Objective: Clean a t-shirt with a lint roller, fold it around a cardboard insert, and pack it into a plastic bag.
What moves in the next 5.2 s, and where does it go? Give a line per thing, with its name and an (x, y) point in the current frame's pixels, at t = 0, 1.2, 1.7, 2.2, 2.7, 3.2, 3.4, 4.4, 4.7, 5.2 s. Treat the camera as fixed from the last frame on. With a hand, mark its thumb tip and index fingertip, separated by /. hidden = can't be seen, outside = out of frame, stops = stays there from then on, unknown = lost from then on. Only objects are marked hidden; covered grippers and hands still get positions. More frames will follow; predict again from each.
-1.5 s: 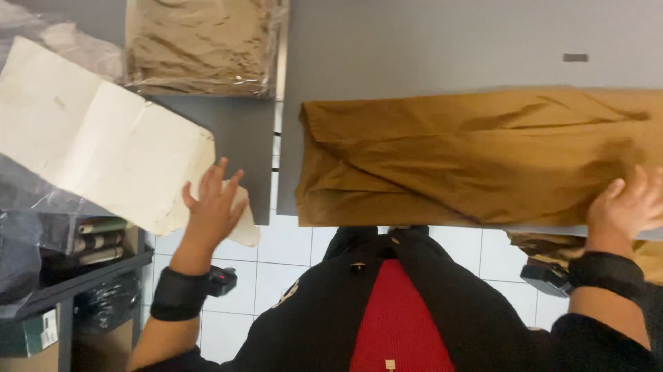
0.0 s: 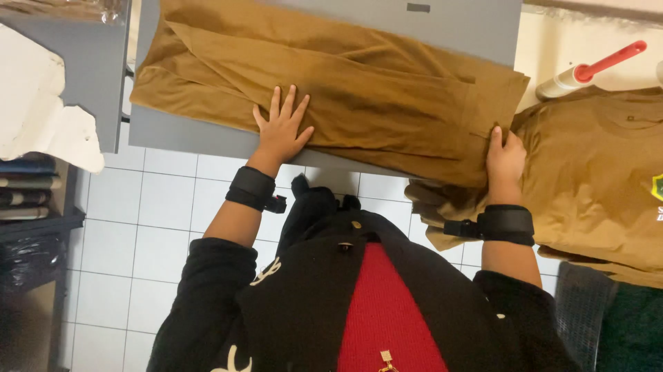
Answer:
brown t-shirt with green logo: (331, 91) (358, 93) (360, 98) (308, 79) (289, 75) (284, 64) (286, 65) (288, 44) (288, 55) (273, 53)
left hand: (312, 128)/(307, 96) (278, 130)/(275, 102) (275, 132)/(272, 104) (272, 131)/(269, 103) (271, 134)/(266, 106) (249, 92)/(236, 64) (249, 97)/(246, 95) (233, 86)/(227, 84) (242, 102)/(224, 87) (302, 167)/(318, 146)
right hand: (497, 126)/(503, 130) (527, 133)/(528, 141) (549, 143)/(548, 137) (432, 52)/(447, 23) (353, 167)/(352, 131) (351, 143)/(343, 120) (400, 90)/(403, 72) outside (361, 37)/(375, 10) (391, 97)/(371, 76)

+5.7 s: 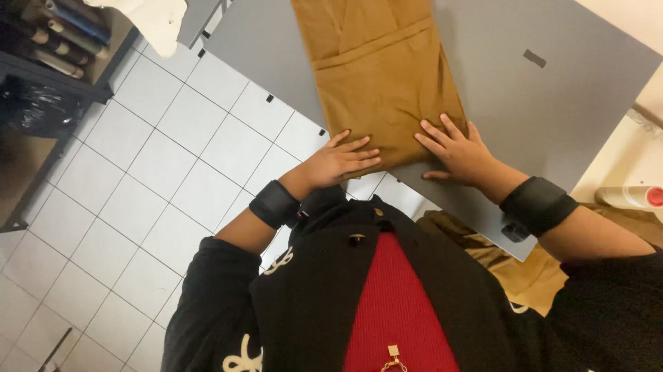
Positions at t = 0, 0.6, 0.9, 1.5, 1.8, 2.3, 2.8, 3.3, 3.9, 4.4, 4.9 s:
brown t-shirt with green logo: (378, 72) (365, 68) (391, 43) outside outside (385, 1) (435, 96) (414, 126) (416, 136) (432, 131) (480, 99)
left hand: (360, 178)/(378, 161) (339, 180)/(367, 162) (327, 30)/(352, 21) (323, 51)/(323, 2) (303, 73)/(310, 36) (291, 93)/(297, 70) (339, 140)/(339, 118) (346, 125)/(345, 124) (328, 150)/(330, 144) (376, 71)/(380, 58) (429, 44)/(426, 34)
right hand: (425, 181)/(417, 137) (453, 175)/(427, 162) (467, 52)/(455, 33) (354, 117)/(354, 69) (342, 162)/(345, 115) (424, 72)/(430, 58) (453, 166)/(457, 158) (448, 181)/(459, 182) (443, 207)/(461, 199) (479, 126)/(493, 128) (530, 124)/(540, 122)

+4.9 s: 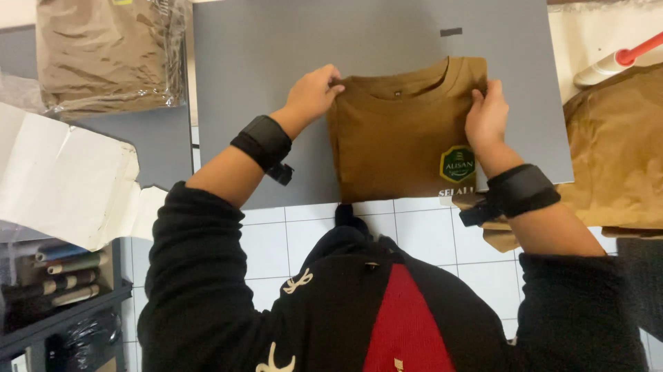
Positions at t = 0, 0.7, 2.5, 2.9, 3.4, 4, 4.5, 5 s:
brown t-shirt with green logo: (409, 134) (400, 142) (403, 151) (403, 151) (403, 151) (403, 151) (403, 151) (427, 181)
clear plastic bag: hidden hidden hidden hidden outside outside (204, 209) (256, 201)
left hand: (342, 89)/(335, 82) (376, 216)/(390, 173) outside outside outside (9, 120)/(10, 111) (293, 169)/(294, 159) (262, 210)/(261, 176)
right hand: (473, 93)/(480, 85) (395, 202)/(391, 171) unknown

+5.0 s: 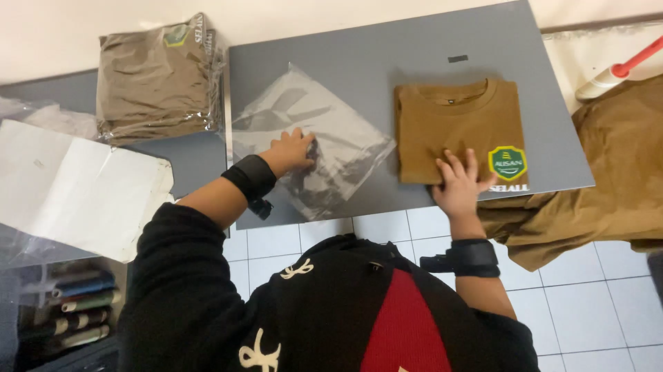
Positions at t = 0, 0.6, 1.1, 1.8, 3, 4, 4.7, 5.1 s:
brown t-shirt with green logo: (461, 136) (473, 139) (465, 158) (456, 163) (443, 145) (506, 179) (520, 179) (505, 173)
clear plastic bag: (311, 139) (308, 131) (285, 140) (335, 112) (335, 112) (333, 119) (338, 130) (352, 122)
left hand: (311, 166)/(311, 138) (334, 185)/(343, 156) (359, 186)/(346, 151) (391, 202)/(423, 162) (407, 140)/(390, 135) (343, 174)/(334, 153) (356, 168)/(352, 168) (362, 158)/(364, 150)
right hand: (439, 186)/(440, 161) (471, 207)/(458, 175) (519, 209)/(499, 190) (515, 194)/(501, 183) (490, 130)/(482, 110) (525, 181)/(527, 170) (542, 181)/(550, 170) (529, 177)/(532, 164)

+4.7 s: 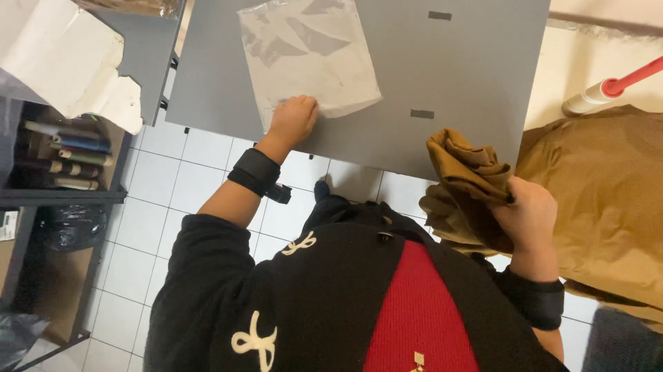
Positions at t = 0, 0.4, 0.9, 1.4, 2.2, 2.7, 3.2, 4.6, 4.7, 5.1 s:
brown t-shirt with green logo: (474, 181) (462, 170) (409, 135) (404, 120) (415, 103) (411, 95) (423, 101) (448, 114) (454, 111) (450, 120)
clear plastic bag: (309, 60) (323, 57) (338, 59) (335, 43) (355, 53) (356, 61) (367, 58) (383, 58) (398, 54) (394, 63)
left hand: (319, 111)/(314, 110) (325, 102)/(329, 94) (355, 87)/(352, 86) (365, 85)/(370, 72) (346, 122)/(359, 106) (328, 124)/(320, 81) (324, 117)/(321, 81) (321, 121)/(324, 85) (319, 118)/(322, 82) (316, 113)/(314, 82)
right hand: (486, 191)/(498, 183) (474, 182)/(482, 171) (404, 146)/(404, 124) (401, 110)/(401, 92) (418, 88)/(414, 69) (398, 104)/(413, 51) (443, 112)/(452, 101) (413, 156)/(393, 134) (413, 152)/(397, 130) (397, 157)/(382, 130)

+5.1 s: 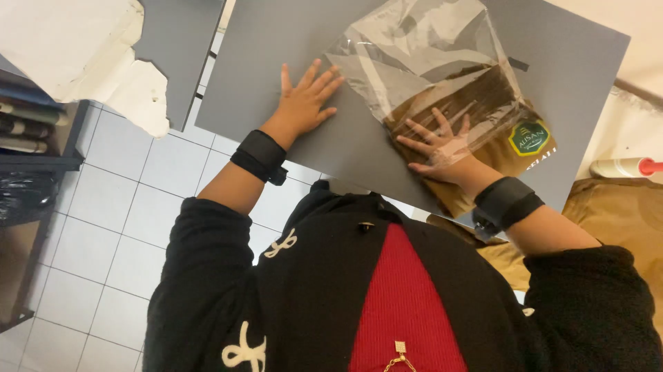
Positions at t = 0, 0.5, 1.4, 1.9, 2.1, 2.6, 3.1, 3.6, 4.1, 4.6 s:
brown t-shirt with green logo: (469, 136) (461, 134) (431, 135) (401, 139) (397, 137) (392, 129) (387, 123) (402, 135) (408, 137) (409, 135)
clear plastic bag: (427, 72) (406, 78) (370, 80) (386, 66) (386, 65) (382, 52) (377, 51) (346, 97) (350, 104) (347, 96)
left hand: (333, 112)/(336, 78) (316, 149)/(330, 121) (377, 155)/(378, 156) (341, 120)/(350, 115) (318, 113)/(330, 93) (346, 111)/(326, 88) (337, 150)/(342, 110) (365, 184)/(374, 170) (378, 64)/(386, 49) (389, 65)/(393, 52)
right hand: (413, 168)/(401, 138) (433, 146)/(421, 118) (418, 122)/(432, 80) (442, 152)/(444, 122) (458, 149)/(455, 132) (434, 77)/(450, 65) (427, 174)/(442, 156) (433, 137)/(426, 114) (412, 111)/(414, 94) (410, 113)/(403, 87)

